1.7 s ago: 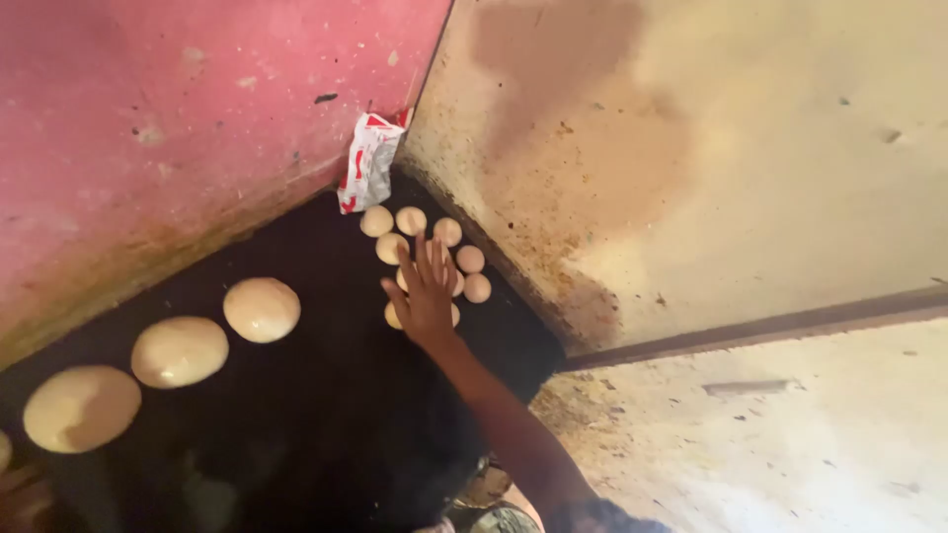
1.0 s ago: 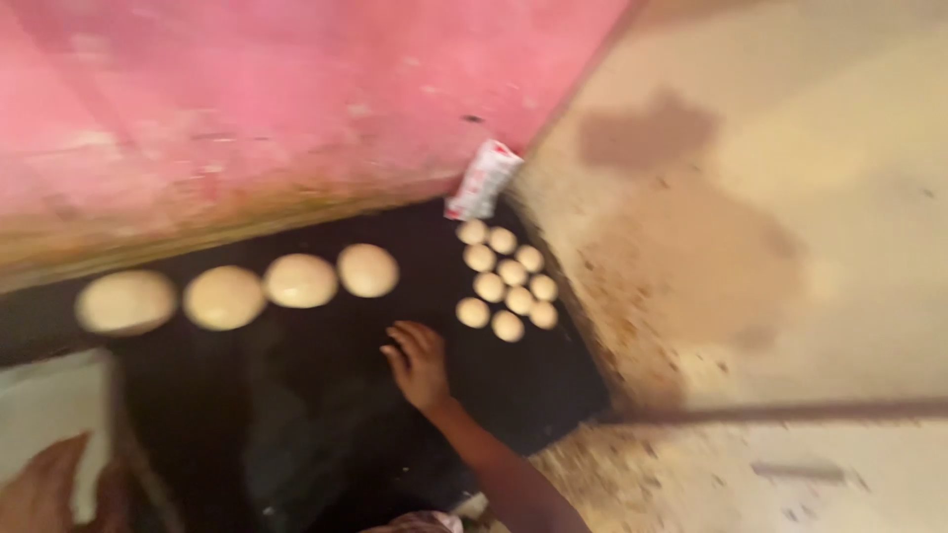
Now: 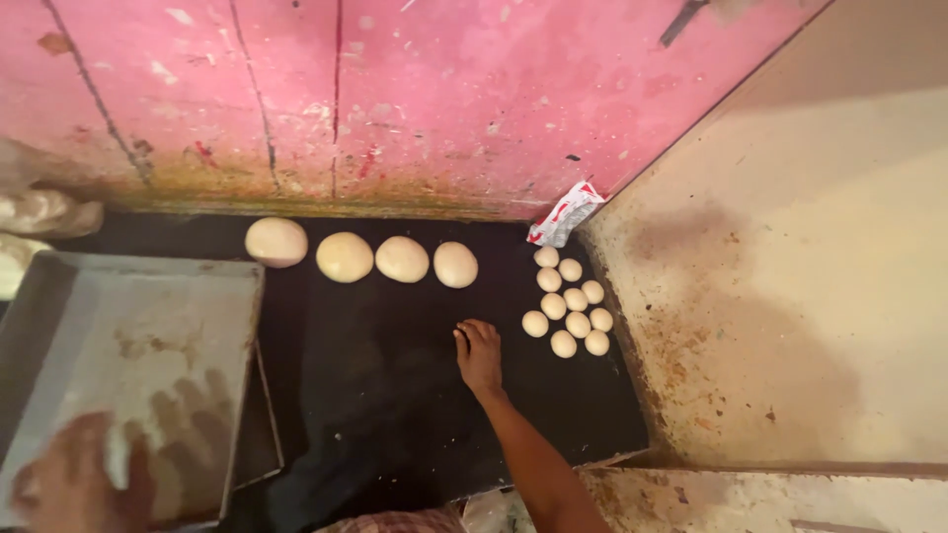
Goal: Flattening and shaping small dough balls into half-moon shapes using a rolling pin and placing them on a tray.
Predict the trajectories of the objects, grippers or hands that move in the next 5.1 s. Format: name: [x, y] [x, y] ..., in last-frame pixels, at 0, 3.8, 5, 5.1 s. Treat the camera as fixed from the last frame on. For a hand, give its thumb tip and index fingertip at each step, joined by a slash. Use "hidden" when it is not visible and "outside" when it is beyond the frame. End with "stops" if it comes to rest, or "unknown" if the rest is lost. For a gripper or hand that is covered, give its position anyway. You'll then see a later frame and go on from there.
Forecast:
rectangular metal tray: [130, 378] [183, 370] [212, 350] [212, 350]
left hand: [147, 454]/[116, 421] [280, 439]/[264, 405] [332, 373]/[321, 335] [333, 372]/[319, 335]
right hand: [456, 332]/[459, 325] outside [486, 242]/[522, 229] [485, 245]/[522, 232]

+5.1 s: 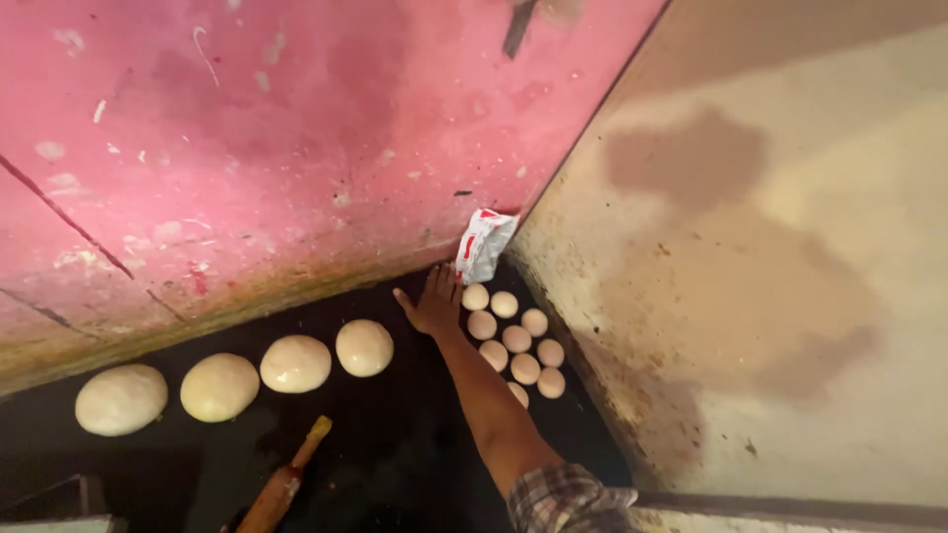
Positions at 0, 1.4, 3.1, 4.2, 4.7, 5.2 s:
wooden rolling pin: [273, 499] [204, 531] [210, 500] hidden hidden outside
small dough ball: [517, 395] [517, 395] [508, 380] [404, 450] stops
left hand: [256, 490]/[226, 455] [386, 486]/[364, 445] outside unknown
right hand: [396, 293]/[435, 264] [445, 347]/[411, 349] [505, 374]/[515, 360] outside outside outside

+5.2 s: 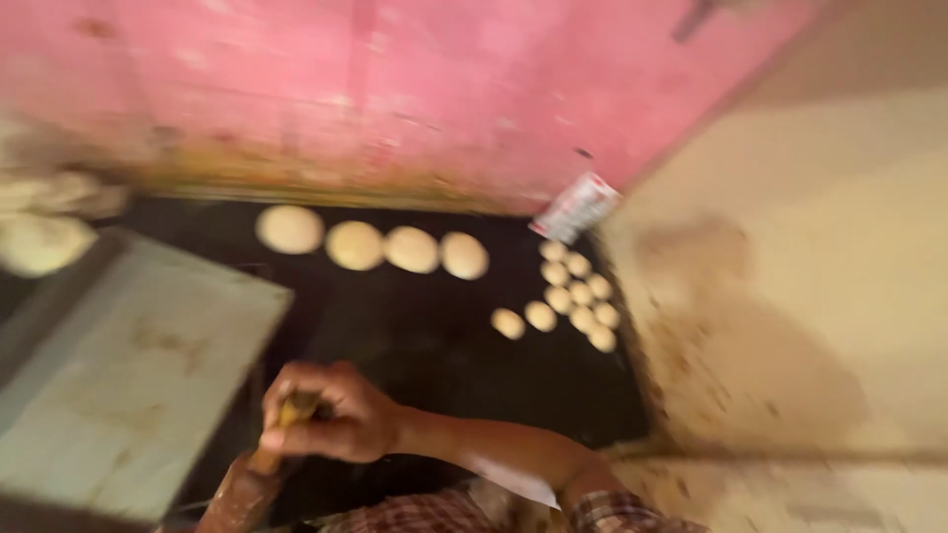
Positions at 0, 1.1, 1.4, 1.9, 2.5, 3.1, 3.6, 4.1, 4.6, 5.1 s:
wooden rolling pin: [249, 481] [346, 337] [349, 340] [339, 337] [348, 338] [347, 336] [348, 341] [359, 348] [371, 356] [363, 348]
small dough ball: [508, 323] [477, 327] [470, 328] [468, 325] [468, 325] [468, 325] [437, 352] [466, 355] [438, 341] [457, 324]
left hand: [277, 482]/[268, 447] [341, 365]/[311, 347] [339, 369]/[310, 350] [327, 372]/[301, 351] [331, 376]/[309, 350] [337, 375]/[309, 360] [336, 367]/[311, 360] unknown
right hand: [273, 449]/[281, 439] [435, 324]/[442, 301] [454, 330]/[454, 313] [455, 277]/[482, 251] [507, 223]/[513, 214] [496, 309]/[511, 281] [433, 352]/[434, 329] [458, 360]/[458, 350] [435, 339]/[434, 320] [452, 328]/[452, 313]

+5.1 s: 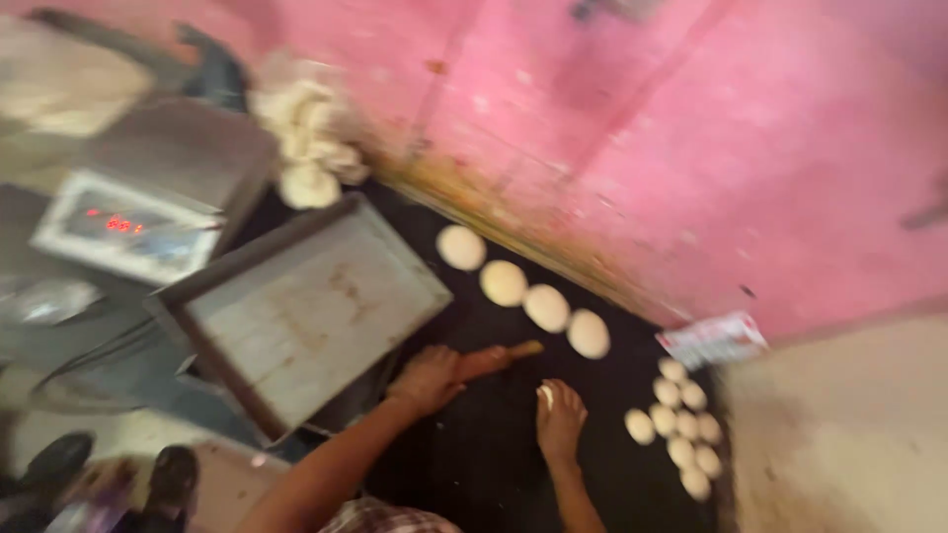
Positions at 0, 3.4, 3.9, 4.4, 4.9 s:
wooden rolling pin: [467, 367] [468, 378] [468, 378] [482, 380] [458, 359]
small dough ball: [550, 395] [536, 424] [539, 417] [537, 420] [554, 426]
right hand: [542, 397]/[549, 384] [549, 365]/[529, 402] [564, 368]/[538, 399] [541, 390]/[530, 410] [503, 438]/[537, 408]

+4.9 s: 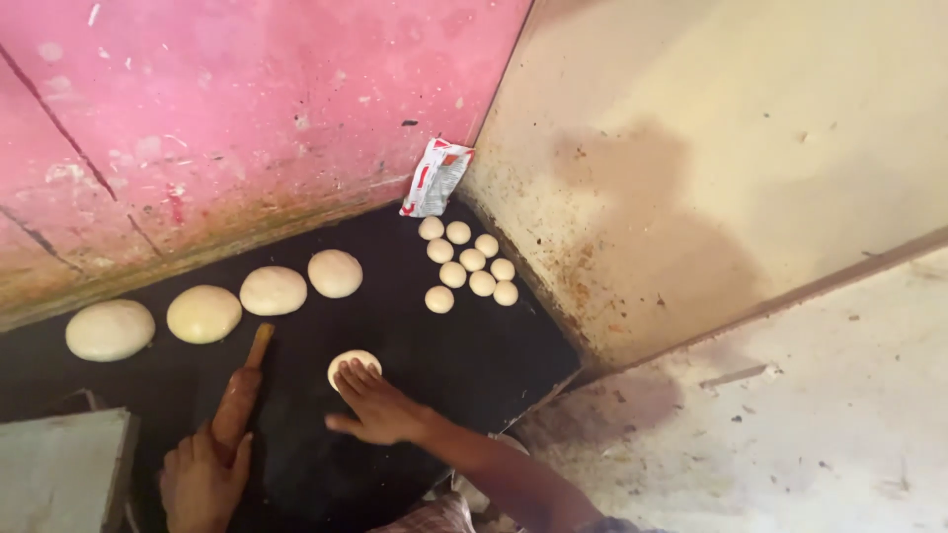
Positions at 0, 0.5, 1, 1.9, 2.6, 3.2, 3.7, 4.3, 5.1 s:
wooden rolling pin: [231, 417] [298, 374] [330, 361] [329, 386] [251, 401] [217, 403] [225, 395] [313, 353] [349, 390]
small dough ball: [354, 372] [351, 374] [351, 374] [351, 374] [341, 370] [330, 364] [334, 360] stops
left hand: [247, 436]/[208, 422] [295, 392]/[279, 366] [329, 347]/[308, 325] [327, 402]/[306, 372] [241, 442]/[202, 447] [219, 434]/[181, 428] [225, 422]/[188, 414] [298, 351]/[272, 348] [331, 419]/[310, 384]
right hand: [330, 424]/[336, 372] [359, 316]/[359, 319] [374, 299]/[379, 308] [373, 335]/[380, 342] [349, 337]/[358, 317] [324, 343]/[326, 317] [300, 427]/[311, 361] [354, 302]/[361, 305] [400, 356]/[405, 362]

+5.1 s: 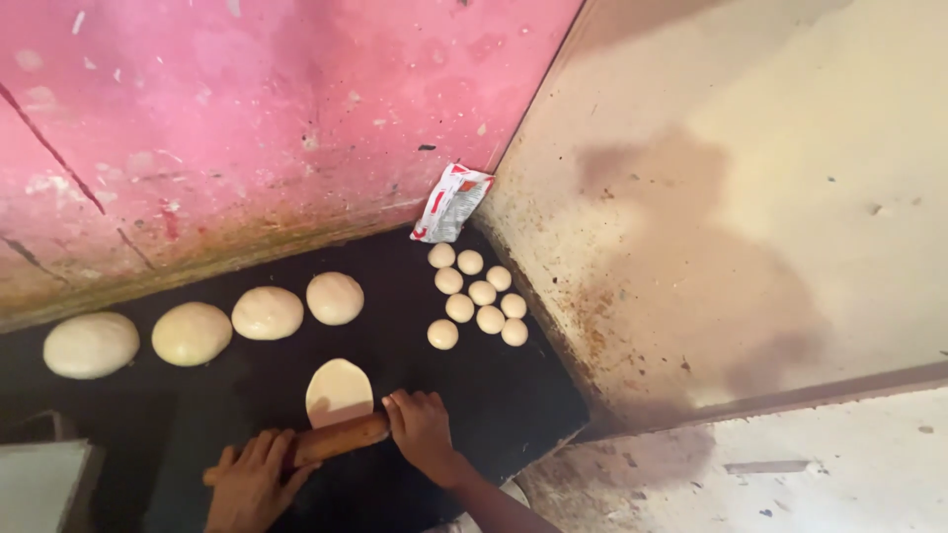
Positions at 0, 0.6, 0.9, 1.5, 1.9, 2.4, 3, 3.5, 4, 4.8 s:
wooden rolling pin: [332, 440] [299, 385] [313, 444] [299, 393] [314, 430] [294, 383] [262, 473] [185, 482] [191, 484] [237, 465]
small dough ball: [339, 397] [339, 397] [339, 397] [339, 397] [339, 397] [339, 397] [339, 397] [316, 405] outside outside
left hand: [312, 469]/[289, 430] [271, 393]/[244, 381] [300, 471]/[270, 438] [284, 407]/[260, 388] [293, 452]/[264, 423] [272, 388]/[239, 394] [258, 515]/[223, 492] [185, 520]/outside [188, 529]/[149, 523] [227, 523]/[207, 498]
right hand: [389, 400]/[395, 407] [337, 339]/[347, 345] [365, 407]/[372, 416] [347, 337]/[356, 341] [368, 390]/[375, 394] [342, 322]/[349, 331] [341, 377]/[343, 367] [293, 403]/[296, 366] outside outside

